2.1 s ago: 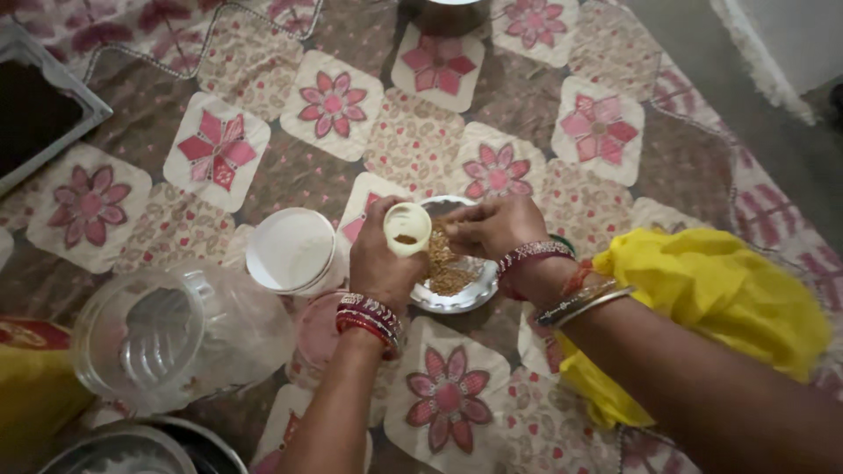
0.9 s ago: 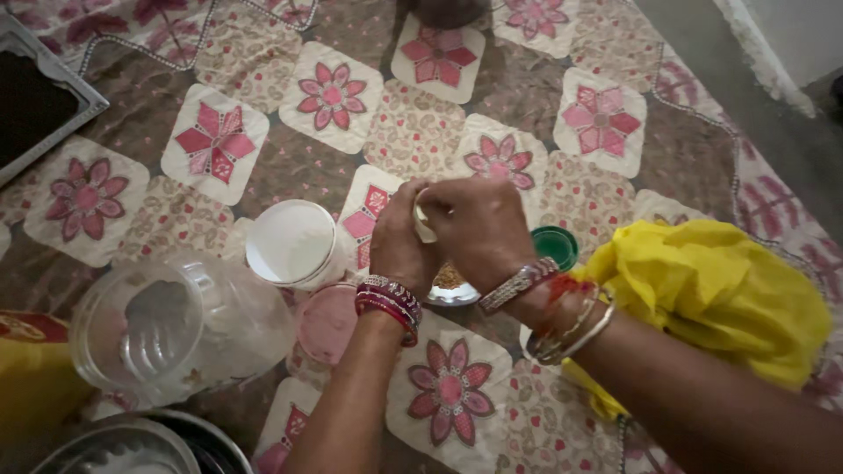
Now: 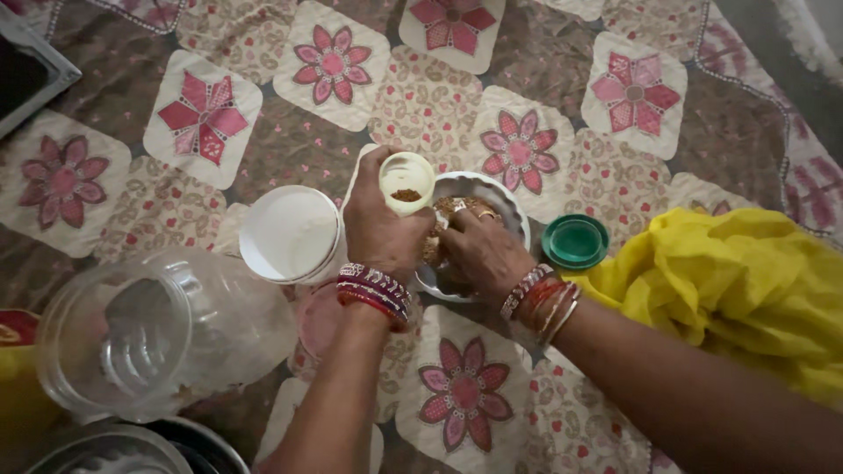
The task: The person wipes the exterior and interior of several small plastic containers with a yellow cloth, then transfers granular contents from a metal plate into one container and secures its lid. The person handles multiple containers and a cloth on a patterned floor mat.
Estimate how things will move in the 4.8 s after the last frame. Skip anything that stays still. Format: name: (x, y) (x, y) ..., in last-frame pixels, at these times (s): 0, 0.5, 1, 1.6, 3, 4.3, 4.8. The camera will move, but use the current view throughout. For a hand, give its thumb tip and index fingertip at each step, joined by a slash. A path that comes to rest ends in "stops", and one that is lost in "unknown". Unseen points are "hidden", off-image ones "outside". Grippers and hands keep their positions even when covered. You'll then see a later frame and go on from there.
small cream plastic container: (406, 183) (417, 199) (440, 221) (430, 208) (438, 222) (386, 196) (400, 196)
left hand: (424, 200)/(396, 149) (436, 217)/(411, 164) (468, 221)/(443, 176) (447, 226)/(419, 177) (461, 238)/(432, 182) (410, 209)/(374, 162) (420, 215)/(390, 163)
right hand: (446, 260)/(445, 244) (467, 218)/(462, 210) (450, 203)/(441, 203) (481, 199)/(476, 195) (450, 202)/(450, 191) (425, 287)/(410, 236) (464, 243)/(456, 238)

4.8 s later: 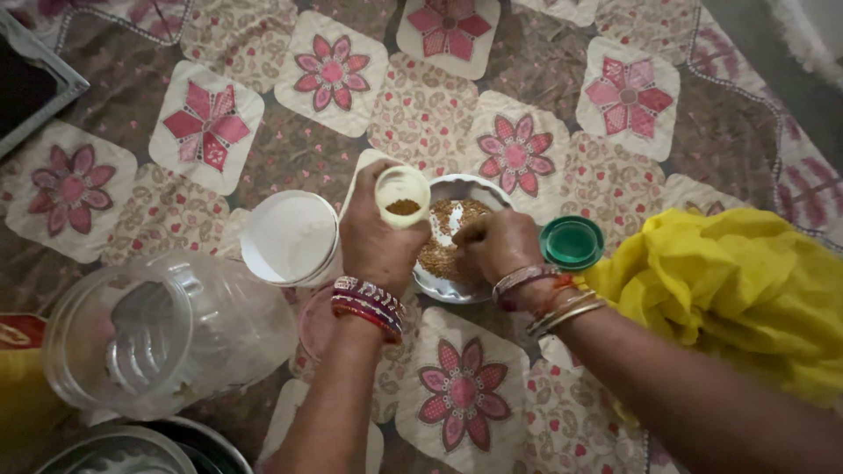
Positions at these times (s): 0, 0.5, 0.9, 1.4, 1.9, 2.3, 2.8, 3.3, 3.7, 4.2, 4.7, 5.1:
small cream plastic container: (402, 196) (440, 232) (440, 241) (423, 228) (404, 217) (401, 216) (414, 226) (435, 234) (428, 222) (396, 186) (386, 179) (397, 187)
left hand: (423, 214)/(392, 164) (455, 247)/(434, 194) (473, 232)/(449, 191) (460, 235)/(430, 190) (426, 231)/(394, 185) (422, 233)/(393, 186) (436, 240)/(410, 193) (462, 227)/(443, 191) (454, 223)/(431, 185) (420, 202)/(387, 154) (411, 191)/(375, 146) (418, 195)/(387, 151)
right hand: (466, 242)/(458, 237) (453, 215)/(449, 200) (455, 234)/(455, 228) (441, 233)/(441, 227) (452, 293)/(473, 245) (448, 261)/(447, 260) (454, 217)/(457, 210) (449, 228)/(448, 223) (451, 220)/(442, 214) (474, 212)/(464, 189) (423, 227)/(422, 217) (428, 264)/(432, 250)

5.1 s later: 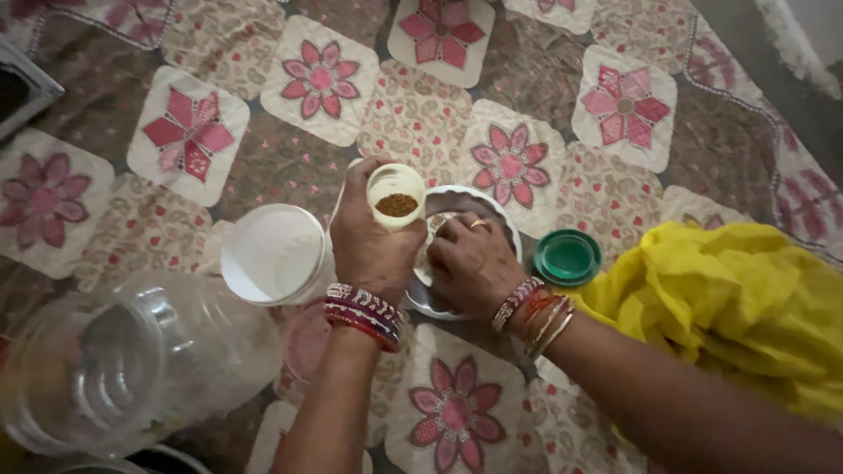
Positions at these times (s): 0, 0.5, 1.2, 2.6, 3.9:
small cream plastic container: (395, 196) (409, 218) (450, 254) (396, 224) (441, 234)
left hand: (417, 204)/(386, 157) (431, 231)/(404, 185) (473, 267)/(451, 212) (419, 236)/(386, 192) (462, 250)/(448, 213)
right hand: (427, 274)/(430, 260) (459, 261)/(459, 255) (459, 229)/(451, 216) (447, 286)/(447, 269) (452, 285)/(452, 263)

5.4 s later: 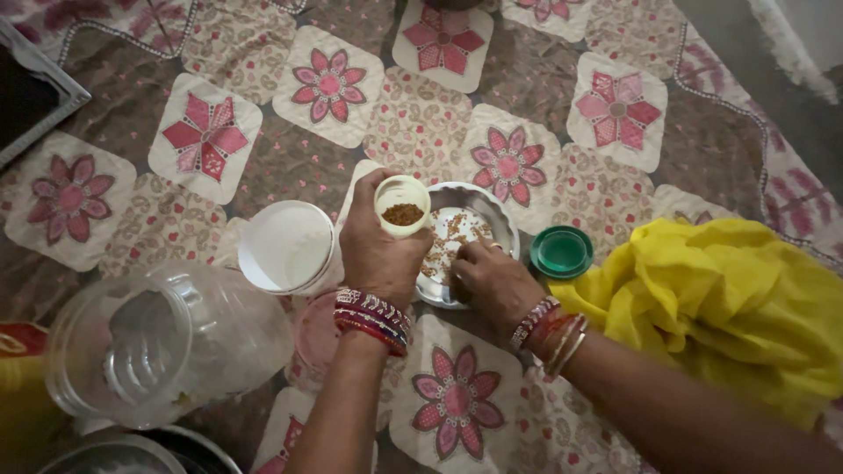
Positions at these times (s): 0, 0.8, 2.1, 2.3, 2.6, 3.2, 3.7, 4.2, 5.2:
small cream plastic container: (402, 205) (441, 237) (399, 208) (402, 213) (421, 234) (432, 247) (390, 233) (382, 225) (416, 243)
steel plate with scalloped rim: (457, 245) (457, 245) (457, 245) (457, 245) (457, 245) (457, 245) (457, 245) (457, 239) (451, 144)
left hand: (426, 220)/(393, 173) (459, 248)/(436, 195) (423, 222)/(392, 177) (426, 228)/(393, 182) (443, 252)/(414, 200) (461, 239)/(441, 208) (419, 248)/(383, 199) (409, 238)/(366, 189) (441, 253)/(394, 205)
right hand: (466, 292)/(455, 273) (446, 210)/(443, 197) (441, 284)/(453, 266) (461, 240)/(459, 239) (459, 219)/(459, 210) (438, 295)/(435, 247) (501, 269)/(514, 257) (492, 268)/(491, 263) (491, 192)/(493, 190)

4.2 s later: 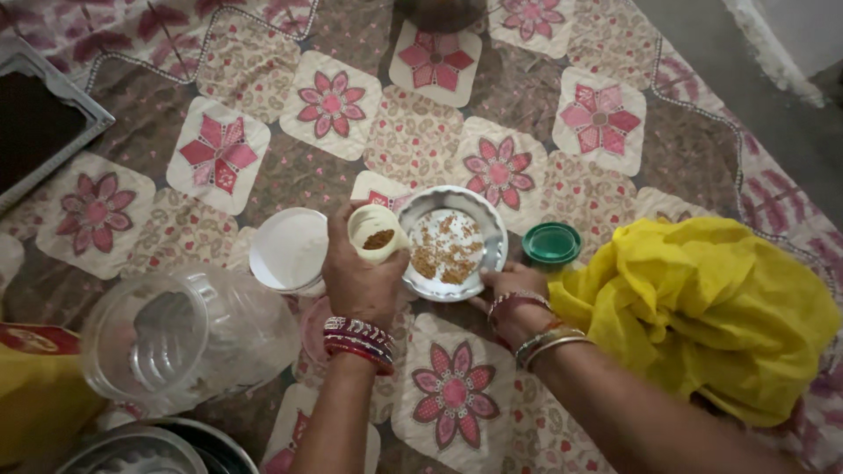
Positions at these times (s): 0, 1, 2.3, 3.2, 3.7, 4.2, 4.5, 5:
small cream plastic container: (374, 233) (408, 249) (415, 242) stops
steel plate with scalloped rim: (448, 244) (433, 155) (378, 128) (384, 133) (387, 132) (378, 132) (380, 132) (386, 133)
left hand: (400, 244)/(357, 202) (432, 257)/(385, 215) (331, 184)/(350, 168) (339, 186)/(358, 177) (337, 187)/(360, 175) (353, 189)/(358, 193) (348, 191)/(359, 185) (328, 197)/(359, 186)
right hand: (484, 270)/(484, 266) (475, 197)/(477, 195) (437, 177)/(434, 174) (440, 180)/(436, 178) (445, 177)/(443, 175) (461, 151)/(436, 162) (474, 141)/(438, 146) (479, 145)/(441, 153)

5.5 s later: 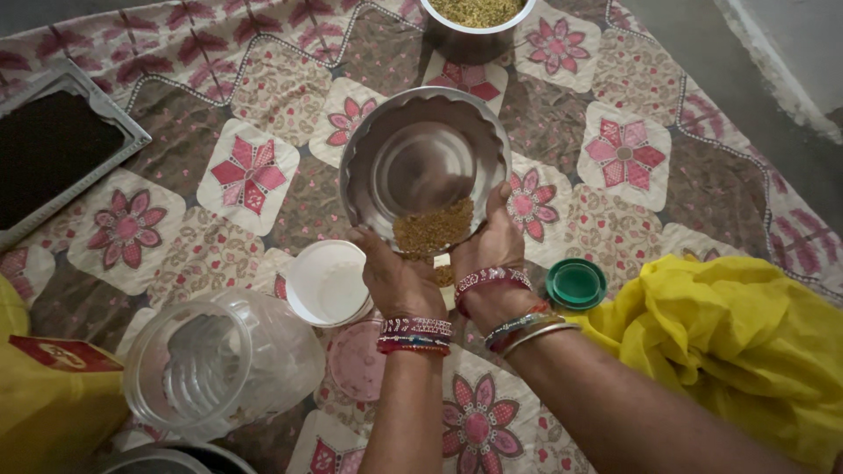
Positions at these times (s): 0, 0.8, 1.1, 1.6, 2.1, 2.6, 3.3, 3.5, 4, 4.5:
left hand: (350, 232)/(385, 221) (349, 231)/(394, 220) (349, 233)/(394, 223) (350, 237)/(393, 226) (349, 236)/(391, 223) (346, 237)/(387, 226) (341, 239)/(379, 218) (342, 236)/(387, 222) (346, 235)/(393, 221) (365, 221)/(401, 227)
right hand: (515, 185)/(470, 184) (525, 183)/(479, 179) (523, 185)/(484, 174) (518, 188)/(479, 172) (521, 189)/(483, 171) (531, 186)/(485, 167) (538, 181)/(485, 166) (538, 181)/(487, 166) (537, 180)/(487, 165) (520, 195)/(479, 174)

